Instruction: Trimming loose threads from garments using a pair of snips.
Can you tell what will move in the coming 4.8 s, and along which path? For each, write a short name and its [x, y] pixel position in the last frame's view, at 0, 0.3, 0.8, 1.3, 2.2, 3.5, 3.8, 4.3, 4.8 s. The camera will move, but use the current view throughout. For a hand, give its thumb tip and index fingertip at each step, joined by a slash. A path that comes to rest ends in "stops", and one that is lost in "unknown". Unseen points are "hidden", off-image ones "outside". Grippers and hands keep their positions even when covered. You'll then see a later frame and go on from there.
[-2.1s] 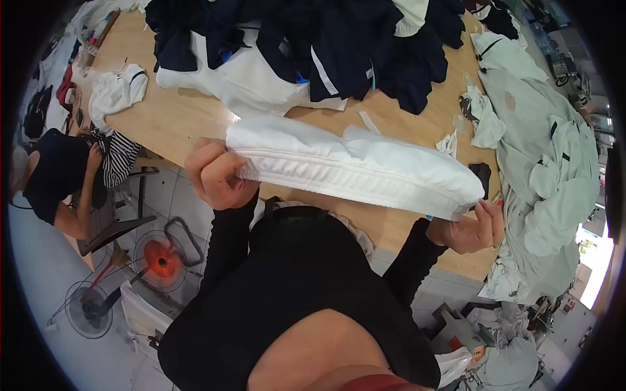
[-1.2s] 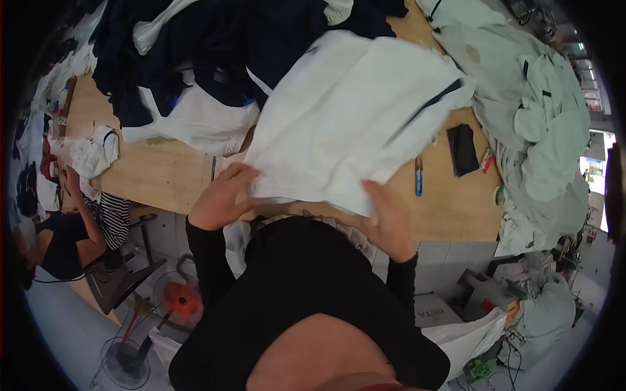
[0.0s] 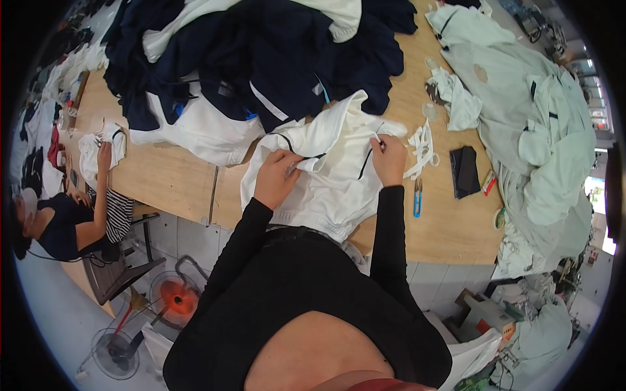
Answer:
white shorts with dark trim: [328, 176] [319, 172] [295, 197] [535, 82] [553, 144] stops
navy shorts with white trim: hidden hidden hidden hidden [146, 13] [203, 25] [272, 80] [288, 135] [304, 198]
blue thread snips: [418, 197] [418, 197] [418, 197] [418, 197] [393, 192] [390, 199] [389, 197] [394, 200] hidden
left hand: [298, 170]/[300, 158] [289, 169]/[287, 164] [204, 197]/[218, 167] [156, 178]/[162, 168] [213, 17]/outside [258, 95]/[247, 88] [307, 156]/[297, 145] [333, 175]/[322, 168] [251, 134]/[277, 126]
right hand: [374, 142]/[380, 133] [362, 171]/[370, 153] [282, 227]/[277, 218] [595, 179]/[595, 174] [392, 193]/[394, 189] [389, 196]/[402, 183] [388, 200]/[403, 183] [393, 200]/[414, 190] [394, 190]/[418, 187]

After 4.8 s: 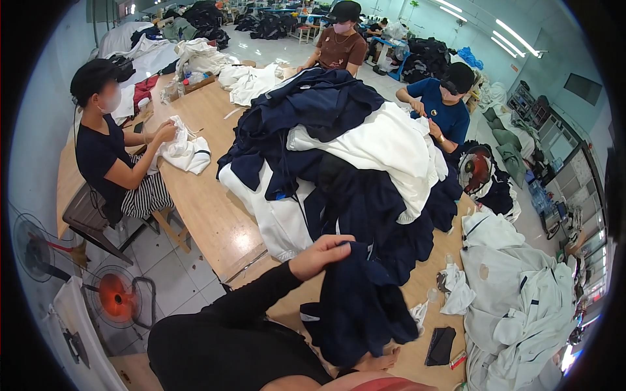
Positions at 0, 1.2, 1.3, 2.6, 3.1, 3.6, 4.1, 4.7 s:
navy shorts with white trim: [357, 303] [315, 304] [316, 305] [328, 300] [326, 304] [333, 297] [335, 296] [345, 303]
left hand: [345, 253]/[354, 258] [289, 275]/[289, 266] [289, 277]/[289, 267] [257, 235]/[267, 239] [257, 236]/[267, 240] [248, 232]/[271, 240] [251, 229]/[271, 236] [287, 245]/[329, 260]
right hand: [379, 345]/[400, 349] [344, 313]/[355, 308] [347, 306]/[356, 303] [425, 338]/[417, 333] [430, 340]/[420, 331] [430, 331]/[403, 312] [429, 332]/[401, 312] [407, 330]/[391, 313]

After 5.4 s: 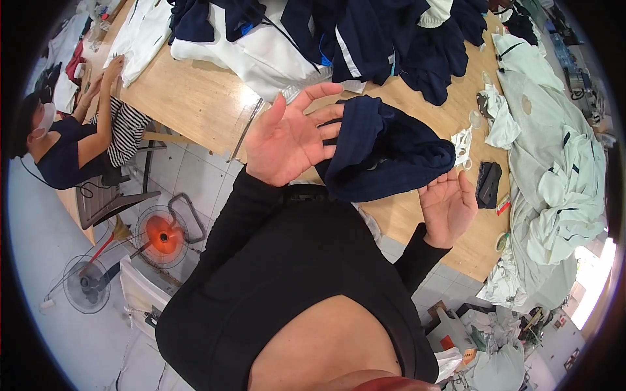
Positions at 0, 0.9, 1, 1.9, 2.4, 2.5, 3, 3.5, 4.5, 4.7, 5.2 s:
navy shorts with white trim: [381, 152] [381, 141] [384, 145] [372, 133] [373, 161] [372, 162] [374, 166] [369, 158] [360, 133] [362, 131] [357, 134]
left hand: [272, 90]/[339, 88] [363, 174]/[377, 95] [364, 181]/[384, 99] [358, 184]/[411, 165] [319, 168]/[312, 164] [318, 173]/[308, 171] [323, 175]/[309, 175] [291, 150]/[281, 145] [316, 156]/[316, 134] [329, 150]/[331, 122] [304, 142]/[319, 122]
right hand: [465, 174]/[446, 152] [389, 170]/[386, 163] [388, 170]/[390, 165] [370, 193]/[380, 147] [398, 181]/[411, 195] [404, 181]/[417, 196] [417, 186]/[428, 197] [419, 205]/[458, 189] [386, 178]/[399, 146] [385, 163]/[400, 133] [382, 167]/[385, 150]

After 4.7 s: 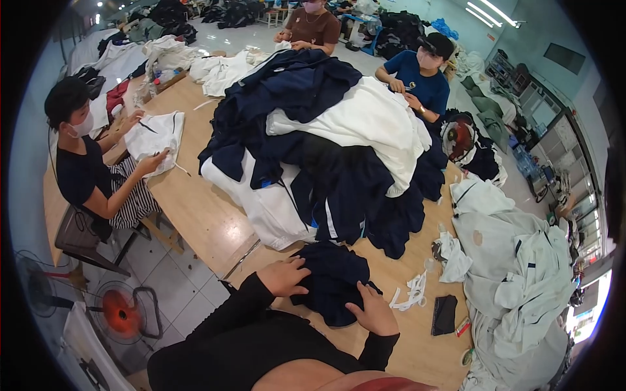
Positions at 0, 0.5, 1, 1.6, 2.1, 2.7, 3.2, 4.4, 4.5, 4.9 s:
navy shorts with white trim: [333, 281] [328, 283] [338, 269] [343, 287] [331, 289] [339, 281] [337, 274] [337, 278] [332, 280] [337, 279]
left hand: [305, 292]/[309, 271] [284, 284]/[299, 270] [299, 209]/[307, 213] [287, 212]/[295, 211] [283, 271]/[281, 262] [318, 250]/[319, 229] [302, 293]/[314, 272] [330, 274]/[328, 269] [332, 276]/[331, 270] [289, 273]/[292, 265]
right hand: [348, 304]/[362, 282] [346, 309]/[350, 296] [420, 293]/[411, 300] [447, 298]/[429, 307] [365, 313]/[366, 319] [396, 295]/[395, 290] [335, 315]/[344, 300] [330, 285]/[343, 263] [343, 288]/[345, 272] [395, 281]/[397, 274]

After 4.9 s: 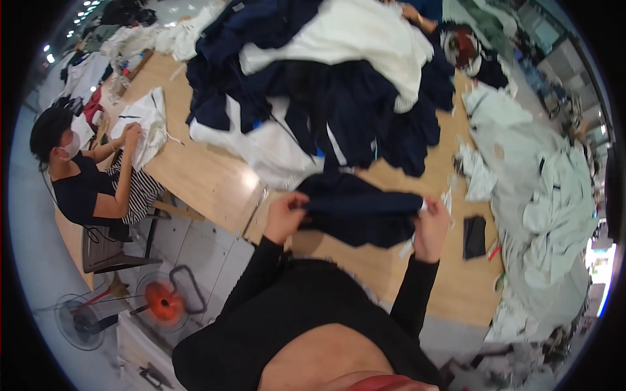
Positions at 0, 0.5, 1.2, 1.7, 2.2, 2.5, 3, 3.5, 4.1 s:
navy shorts with white trim: [357, 208] [349, 218] [345, 208] [346, 213] [368, 210] [375, 211] [376, 215] [372, 215] [367, 219]
left hand: [306, 211]/[307, 201] [278, 181]/[287, 184] [278, 181]/[297, 169] [287, 184]/[302, 172] [306, 225]/[305, 209] [332, 219]/[327, 219] [338, 227]/[340, 217] [320, 210]/[321, 211] [293, 179]/[309, 182]
right hand: [420, 203]/[421, 195] [425, 229]/[415, 233] [405, 223]/[392, 213] [402, 230]/[392, 222] [414, 229]/[416, 224] [355, 252]/[353, 247] [355, 243]/[360, 239] [345, 253]/[357, 257] [430, 239]/[420, 229]

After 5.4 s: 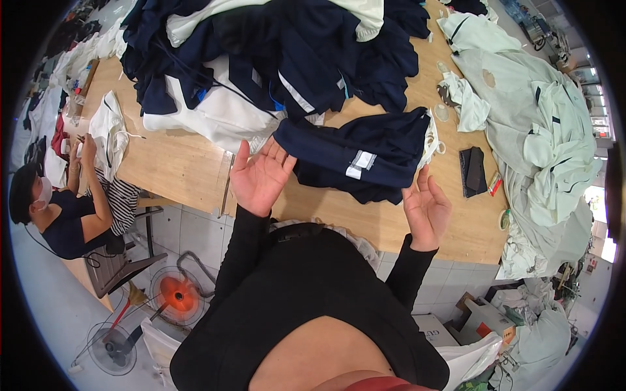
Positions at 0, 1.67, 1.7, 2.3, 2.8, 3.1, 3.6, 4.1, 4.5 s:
navy shorts with white trim: [357, 154] [369, 146] [375, 144] [331, 146] [330, 144] [328, 143] [314, 146] [305, 149] [297, 157]
left hand: [243, 140]/[282, 127] [333, 164]/[331, 119] [337, 154]/[334, 112] [253, 164]/[240, 149] [267, 162]/[261, 162] [268, 170]/[266, 172] [247, 165]/[226, 148] [246, 174]/[236, 149] [239, 179]/[233, 151]
right hand: [432, 179]/[425, 164] [403, 165]/[402, 134] [418, 159]/[422, 129] [437, 187]/[435, 183] [399, 172]/[396, 167] [405, 183]/[401, 178] [377, 127]/[385, 130] [372, 127]/[379, 127] [367, 140]/[375, 139]

